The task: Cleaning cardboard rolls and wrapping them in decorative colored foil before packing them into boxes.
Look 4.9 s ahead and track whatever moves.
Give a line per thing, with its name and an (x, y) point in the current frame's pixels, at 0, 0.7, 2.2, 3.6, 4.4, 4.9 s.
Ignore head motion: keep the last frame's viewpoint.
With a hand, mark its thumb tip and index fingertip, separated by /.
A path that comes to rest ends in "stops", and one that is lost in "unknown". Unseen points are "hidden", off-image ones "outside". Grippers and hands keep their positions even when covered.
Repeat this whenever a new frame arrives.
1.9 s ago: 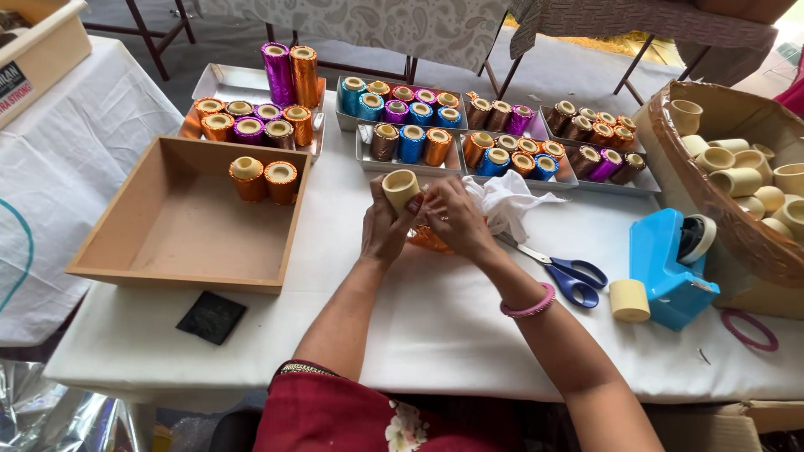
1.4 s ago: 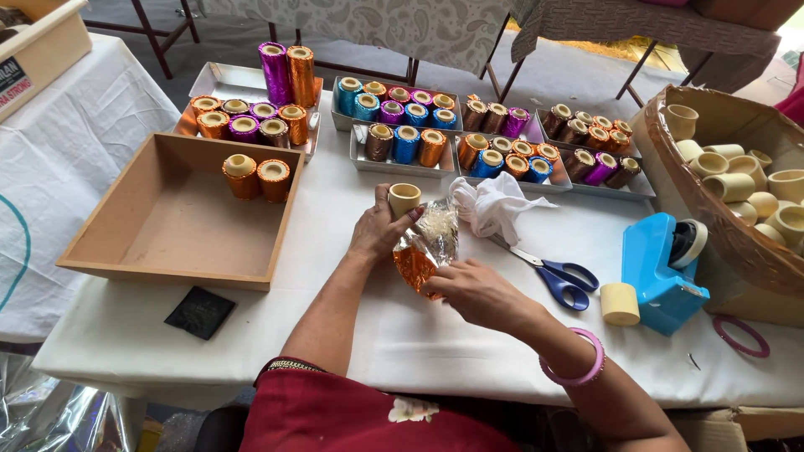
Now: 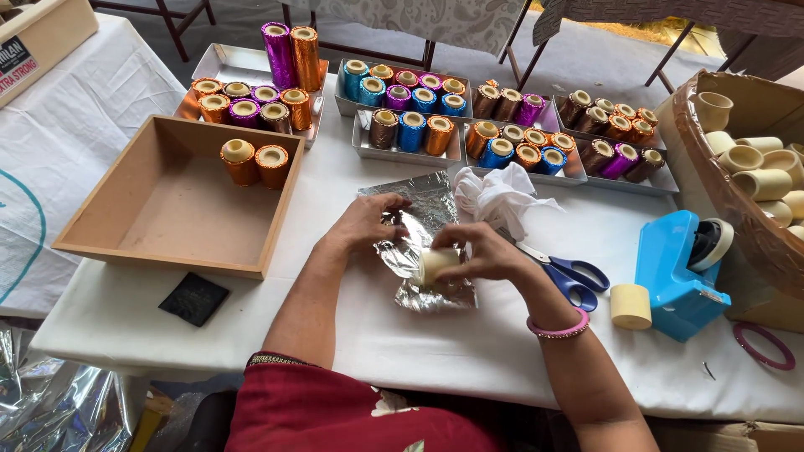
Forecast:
cream cardboard roll: (438, 265) (426, 243) hidden hidden hidden hidden
orange and silver foil wrapper: (418, 236) (422, 231) (434, 219) (417, 226) (429, 228) (433, 230)
left hand: (406, 231)/(408, 203) (403, 278)/(420, 204) (425, 224)/(414, 221) (395, 213)/(387, 191) (424, 254)/(421, 233) (423, 257)/(425, 228)
right hand: (439, 276)/(436, 246) (423, 282)/(419, 231) (464, 238)/(462, 214) (419, 268)/(425, 228) (423, 271)/(432, 200) (467, 209)/(458, 224)

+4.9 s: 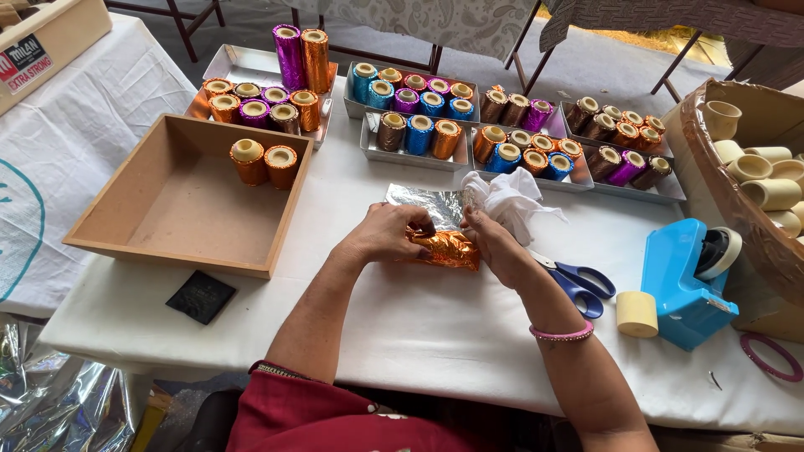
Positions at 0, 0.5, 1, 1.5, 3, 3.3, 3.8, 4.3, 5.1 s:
orange and silver foil wrapper: (437, 232) (438, 231) (439, 231) (430, 228) (433, 242) (433, 238) (434, 243) stops
white cloth: (510, 201) (510, 201) (514, 194) (532, 199) stops
left hand: (427, 259)/(429, 230) (427, 258)/(429, 231) (428, 262)/(430, 229) (428, 274)/(425, 236) (428, 255)/(421, 242) (433, 250)/(421, 238) (445, 250)/(424, 220) (426, 264)/(416, 236) (440, 253)/(424, 224)
right hand: (472, 211)/(463, 227) (468, 211)/(457, 225) (477, 211)/(488, 202) (434, 259)/(431, 235) (440, 241)/(447, 250) (440, 263)/(437, 241) (441, 273)/(436, 237) (443, 259)/(435, 230) (444, 261)/(438, 240)

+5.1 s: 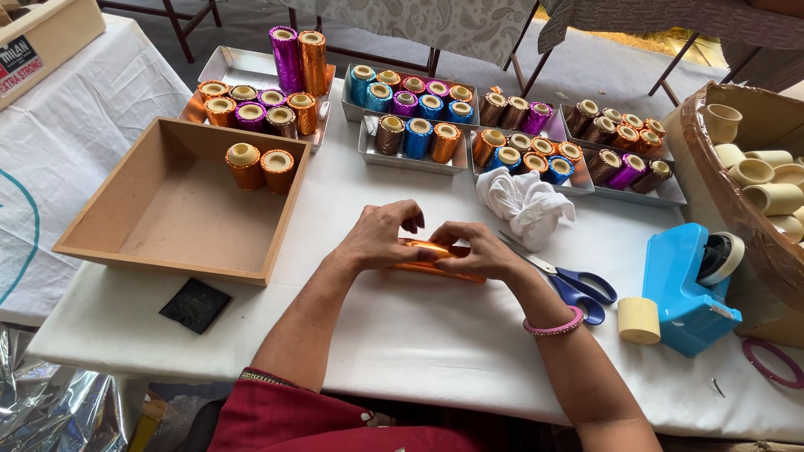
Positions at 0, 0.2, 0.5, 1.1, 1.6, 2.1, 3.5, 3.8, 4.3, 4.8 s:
orange and silver foil wrapper: (431, 254) (431, 249) (430, 236) (437, 235) (437, 228) (430, 231) (446, 220) (445, 221) (435, 219) (432, 225)
left hand: (435, 258)/(419, 228) (420, 266)/(423, 237) (430, 245)/(420, 228) (424, 233)/(426, 221) (432, 244)/(428, 211) (426, 227)/(427, 222) (428, 240)/(425, 218) (427, 241)/(425, 218) (420, 239)/(418, 214) (426, 247)/(413, 228)
right hand: (439, 266)/(433, 245) (438, 253)/(434, 242) (434, 264)/(438, 234) (433, 263)/(437, 213) (442, 242)/(440, 209) (438, 239)/(434, 222) (726, 293)/(715, 299) (731, 311)/(726, 315) (642, 299)/(639, 293) (432, 224)/(456, 189)

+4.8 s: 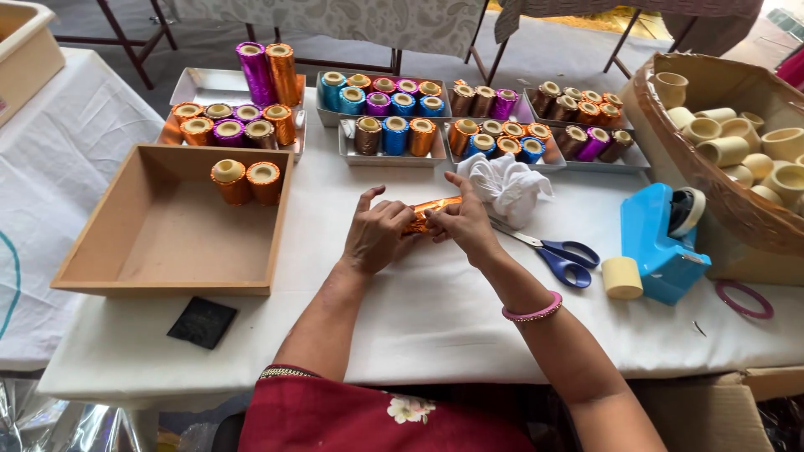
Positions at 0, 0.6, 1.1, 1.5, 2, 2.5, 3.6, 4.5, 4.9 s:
orange and silver foil wrapper: (427, 213) (423, 218) (421, 218) (431, 182) (410, 201) (417, 205) (419, 211) stops
left hand: (424, 234)/(410, 218) (420, 235)/(410, 213) (421, 234)/(410, 217) (414, 201)/(361, 156) (417, 213)/(402, 190) (419, 220)/(406, 194) (411, 214)/(411, 204) (408, 206)/(408, 204) (406, 205)/(419, 197)
right hand: (428, 212)/(444, 177) (430, 220)/(435, 175) (423, 233)/(408, 193) (427, 197)/(456, 150) (420, 209)/(437, 170) (423, 206)/(433, 177) (426, 208)/(433, 170) stops

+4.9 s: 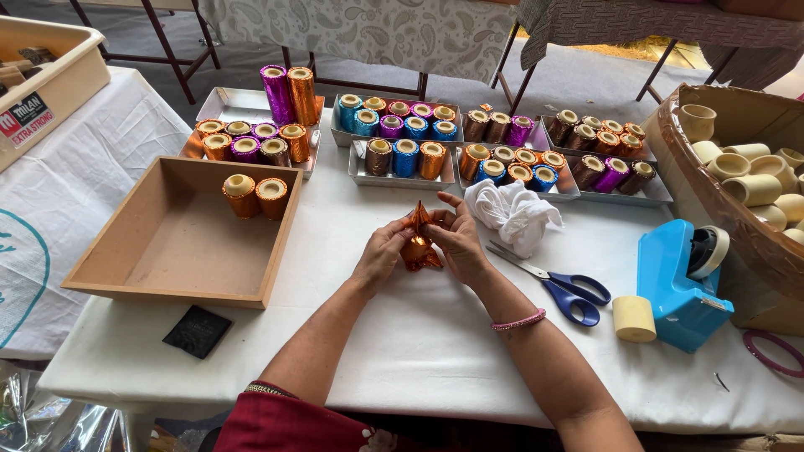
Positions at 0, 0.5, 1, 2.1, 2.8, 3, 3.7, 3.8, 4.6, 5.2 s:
left hand: (405, 227)/(420, 219) (408, 235)/(415, 226) (408, 239)/(414, 229) (411, 241)/(416, 223) (411, 241)/(417, 229) (412, 240)/(419, 229) (417, 258)/(423, 227) (418, 255)/(423, 226) (422, 250)/(425, 240) (424, 250)/(427, 243)
right hand: (428, 227)/(440, 194) (424, 232)/(419, 215) (421, 240)/(418, 233) (418, 239)/(416, 226) (424, 240)/(418, 230) (424, 252)/(418, 234) (425, 252)/(419, 241) (425, 250)/(421, 242) (439, 220)/(432, 208) (437, 216)/(434, 206)

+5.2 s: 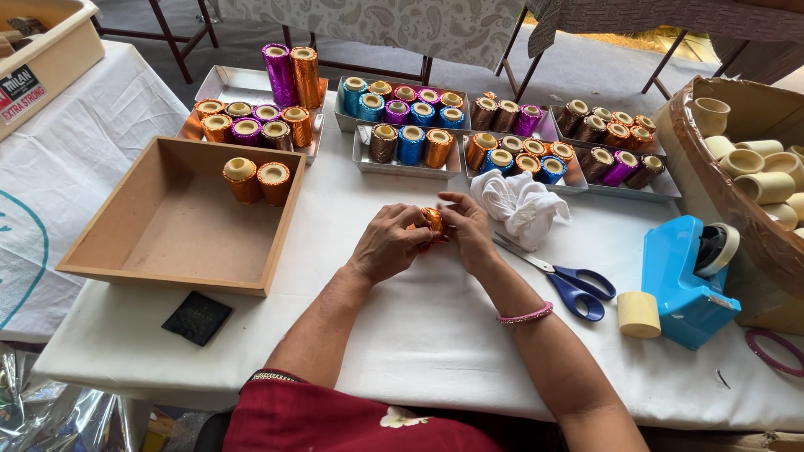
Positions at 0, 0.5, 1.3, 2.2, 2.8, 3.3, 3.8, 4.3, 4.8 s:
orange and silver foil wrapper: (427, 226) (427, 225) (427, 223) (427, 221) (426, 227) (422, 223) (423, 221) (426, 220) (414, 203)
left hand: (428, 242)/(432, 235) (429, 240)/(434, 230) (428, 234)/(428, 225) (428, 232)/(430, 223) (418, 230)/(432, 196) (420, 233)/(421, 180) (425, 235)/(426, 223) (432, 231)/(424, 219) (419, 219)/(387, 170)
right hand: (441, 207)/(439, 197) (700, 244)/(705, 243) (737, 276)/(735, 273) (734, 315)/(740, 316) (459, 214)/(452, 205) (435, 218)/(452, 195) (434, 224)/(446, 204) (433, 236)/(449, 207) (446, 214)/(477, 186)

